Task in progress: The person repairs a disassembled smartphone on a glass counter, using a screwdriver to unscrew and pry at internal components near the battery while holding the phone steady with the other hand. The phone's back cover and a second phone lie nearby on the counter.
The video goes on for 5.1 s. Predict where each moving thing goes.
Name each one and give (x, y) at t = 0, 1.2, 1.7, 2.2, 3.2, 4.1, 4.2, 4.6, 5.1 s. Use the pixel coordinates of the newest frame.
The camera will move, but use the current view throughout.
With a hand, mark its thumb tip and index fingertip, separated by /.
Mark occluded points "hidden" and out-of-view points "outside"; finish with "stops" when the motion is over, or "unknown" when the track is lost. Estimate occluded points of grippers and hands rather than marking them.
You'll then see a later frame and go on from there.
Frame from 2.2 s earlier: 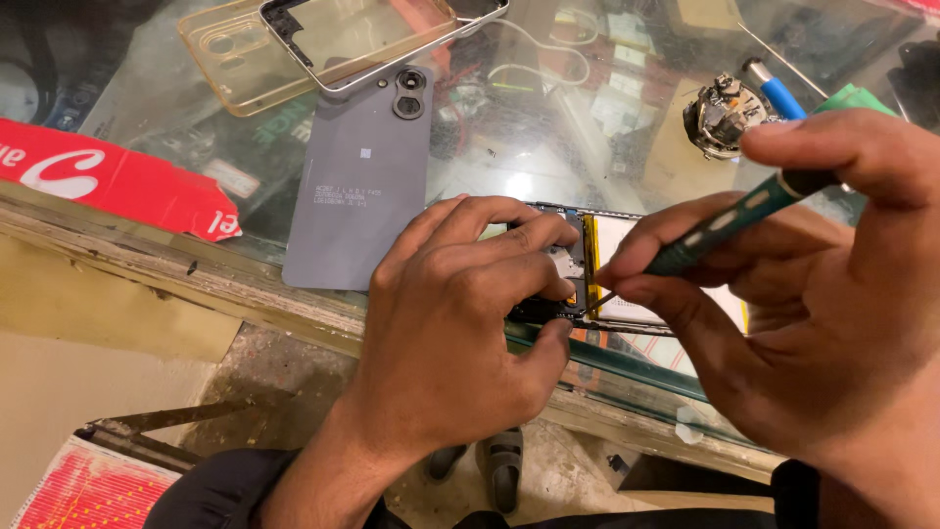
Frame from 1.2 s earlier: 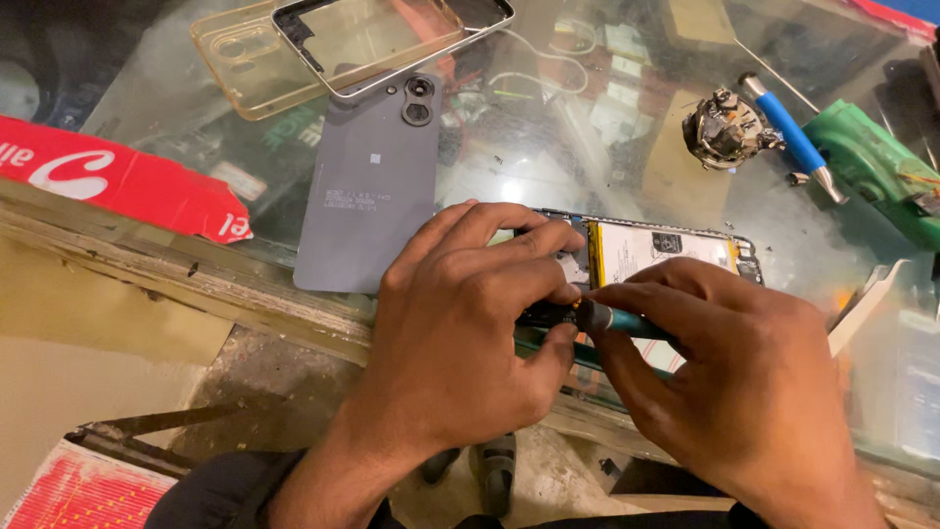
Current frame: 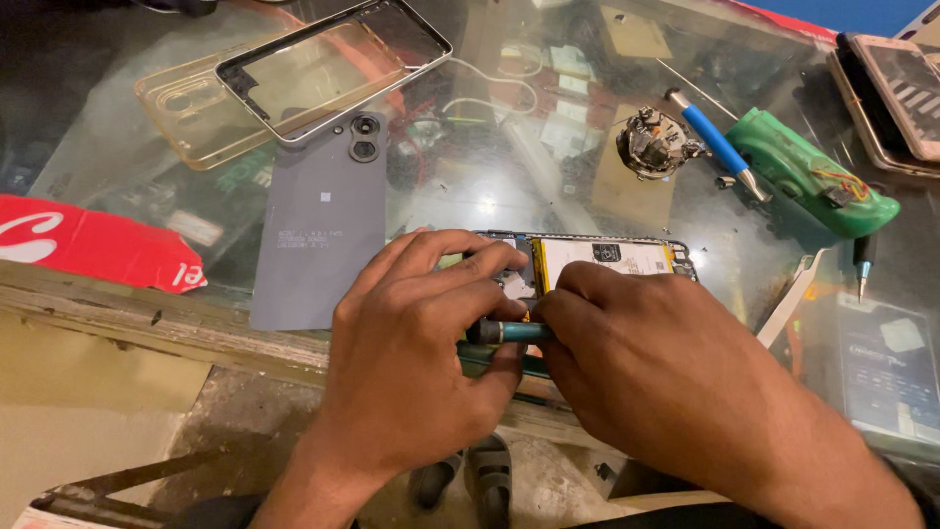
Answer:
green precision screwdriver: (521, 332) (699, 285) (672, 291) (670, 283) (748, 280) (555, 331) (638, 304) (763, 80) (736, 104)
opened smartphone with exposed battery: (570, 282) (582, 310) (592, 307) (590, 299) (593, 290) (590, 283) (587, 284) (586, 283) (600, 282)
left hand: (504, 343)/(507, 319) (525, 358)/(518, 340) (531, 354)/(528, 335) (531, 343)/(527, 325) (530, 336)/(528, 317) (523, 336)/(524, 315) (521, 332)/(522, 312) (515, 332)/(517, 310) (527, 339)/(527, 309)
right hand: (547, 357)/(569, 341) (686, 307)/(800, 242) (655, 303)/(774, 263) (650, 299)/(769, 259) (679, 313)/(789, 262) (573, 333)/(576, 310) (631, 292)/(640, 276) (744, 99)/(752, 101) (710, 124)/(718, 124)

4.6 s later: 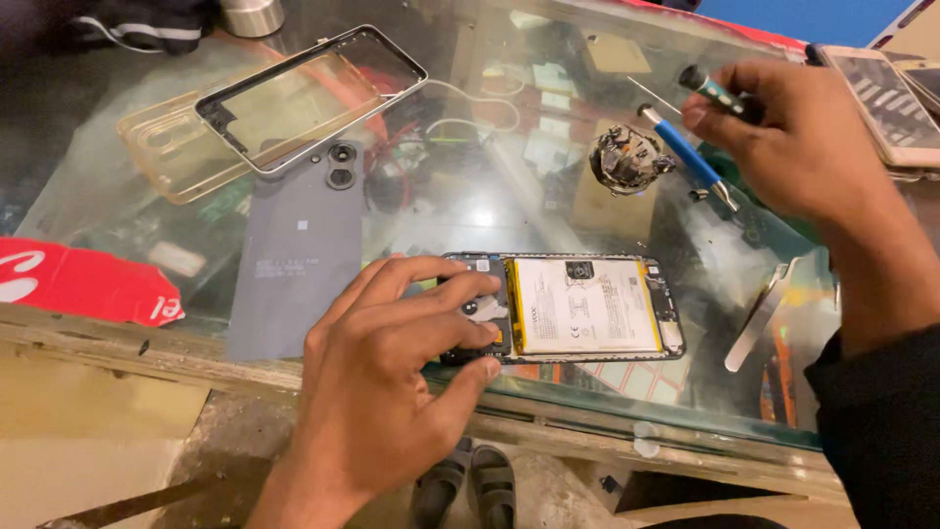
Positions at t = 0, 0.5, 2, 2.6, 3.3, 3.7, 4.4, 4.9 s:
green precision screwdriver: (723, 97) (697, 122) (820, 99) (575, 360) (583, 358) (575, 378) (591, 384) (591, 393)
opened smartphone with exposed battery: (549, 307) (566, 306) (569, 310) (534, 308) (522, 310) stops
right hand: (705, 116)/(715, 118) (673, 142)/(683, 141) (758, 109)/(754, 107) (568, 374)/(545, 332) (552, 361)/(528, 334) (553, 375)/(529, 335) (539, 362)/(524, 340) (549, 375)/(528, 343)

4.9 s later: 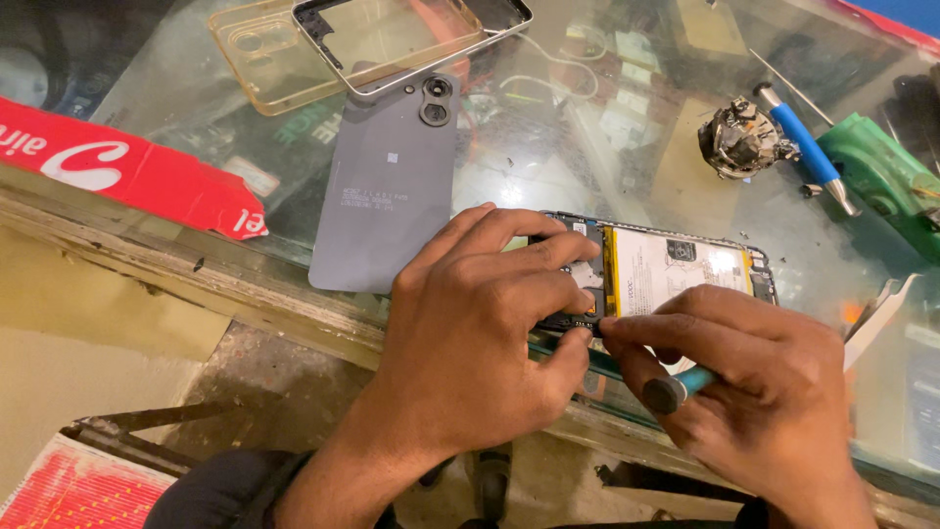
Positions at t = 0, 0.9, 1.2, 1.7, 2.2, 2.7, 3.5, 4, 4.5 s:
green precision screwdriver: (687, 384) (841, 424) (730, 444) (704, 449) (709, 448) (715, 438) stops
opened smartphone with exposed battery: (643, 279) (652, 286) (657, 286) (669, 291) stops
right hand: (635, 357)/(623, 320) (716, 382)/(751, 353) (687, 421)/(719, 380) (661, 428)/(681, 381) (657, 433)/(675, 382) (667, 420)/(696, 389) (664, 424)/(696, 378) (660, 421)/(694, 380) (664, 429)/(691, 379)

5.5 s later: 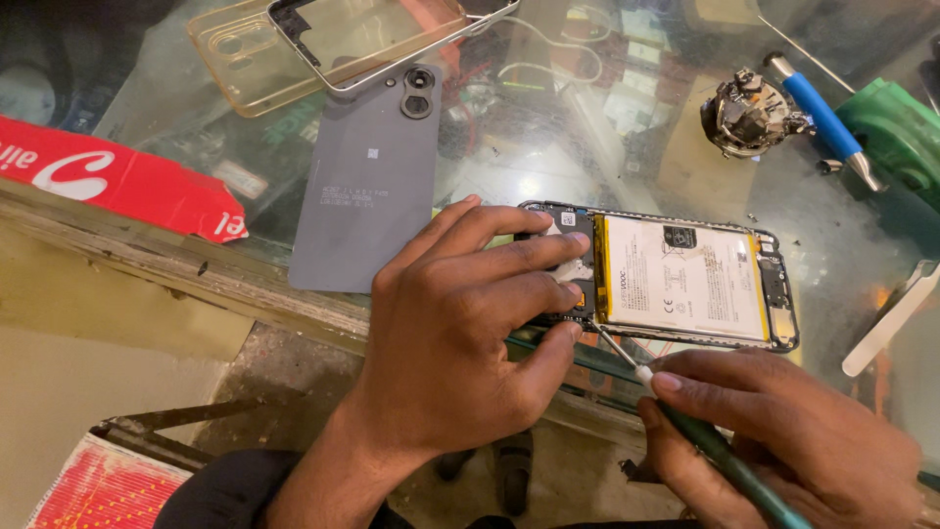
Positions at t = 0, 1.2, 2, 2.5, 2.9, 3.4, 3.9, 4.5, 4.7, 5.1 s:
green precision screwdriver: (705, 438) (773, 387) (688, 230) (675, 275) (701, 220) (723, 259) (604, 281) (611, 294) (643, 294) (753, 210)
left hand: (567, 323)/(564, 307) (564, 327)/(558, 306) (562, 324)/(556, 297) (565, 327)/(556, 304) (566, 324)/(562, 300) (567, 323)/(560, 306) (560, 325)/(570, 281) (560, 323)/(555, 304) (566, 326)/(561, 306) (564, 325)/(563, 310)
right hand: (670, 450)/(655, 375) (671, 370)/(684, 333) (607, 301)/(795, 142) (606, 303)/(680, 194) (657, 271)/(779, 112) (631, 320)/(698, 228) (588, 319)/(619, 213) (592, 322)/(606, 204) (587, 317)/(681, 196) (657, 273)/(862, 104)

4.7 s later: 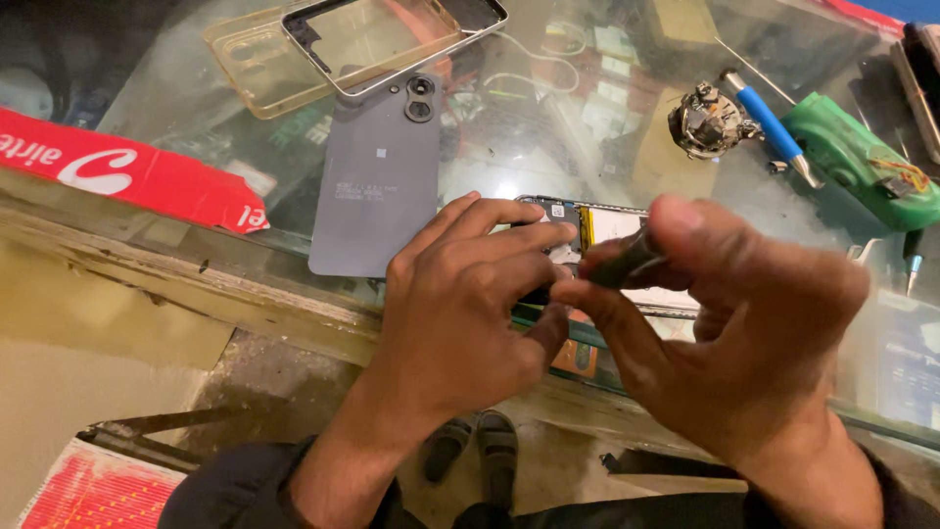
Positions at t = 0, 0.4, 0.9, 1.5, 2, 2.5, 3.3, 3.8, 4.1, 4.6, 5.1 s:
green precision screwdriver: (624, 262) (706, 198) (634, 228) (617, 244) (654, 256) (856, 281) (661, 392) (658, 386) (686, 389) (716, 383) (715, 366)
opened smartphone with exposed battery: (620, 256) (620, 258) (618, 255) (619, 255) (620, 262) (635, 255) (636, 252) (636, 254) (636, 256) (639, 260) (645, 273)
left hand: (559, 300)/(556, 282) (557, 299)/(557, 286) (565, 299)/(560, 278) (563, 299)/(560, 281) (563, 304)/(556, 287) (559, 301)/(561, 281) (557, 300)/(560, 276) (557, 300)/(559, 281) (560, 299)/(562, 280) (560, 308)/(581, 290) (530, 318)/(574, 247)
right hand: (579, 288)/(652, 180) (633, 253)/(778, 116) (607, 280)/(702, 157) (616, 273)/(667, 168) (618, 276)/(753, 185) (822, 315)/(880, 299) (644, 403)/(659, 379) (659, 402)/(679, 378) (693, 401)/(713, 377) (717, 374)/(734, 355) (719, 356)/(721, 341)

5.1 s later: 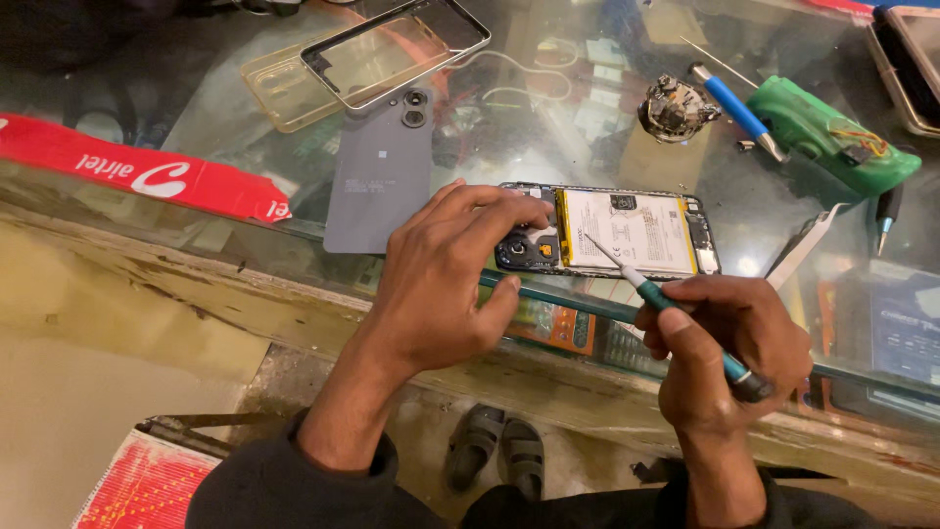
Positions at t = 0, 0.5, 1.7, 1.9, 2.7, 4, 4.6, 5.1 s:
green precision screwdriver: (679, 317) (678, 308) (646, 281) (647, 283) (866, 190) (793, 95) stops
opened smartphone with exposed battery: (599, 232) (597, 238) (609, 223) (609, 222) (610, 224) (618, 231) stops
left hand: (507, 279)/(536, 213) (511, 284)/(514, 255) (515, 286)/(540, 264) (526, 281)/(536, 267) (531, 285)/(534, 268) (537, 282)/(536, 264) stops
right hand: (680, 307)/(684, 295) (677, 289)/(673, 283) (615, 269)/(627, 250) (617, 269)/(627, 254) (906, 199)/(876, 163) (803, 83)/(784, 83) (802, 84)/(785, 82) (789, 90)/(775, 85)

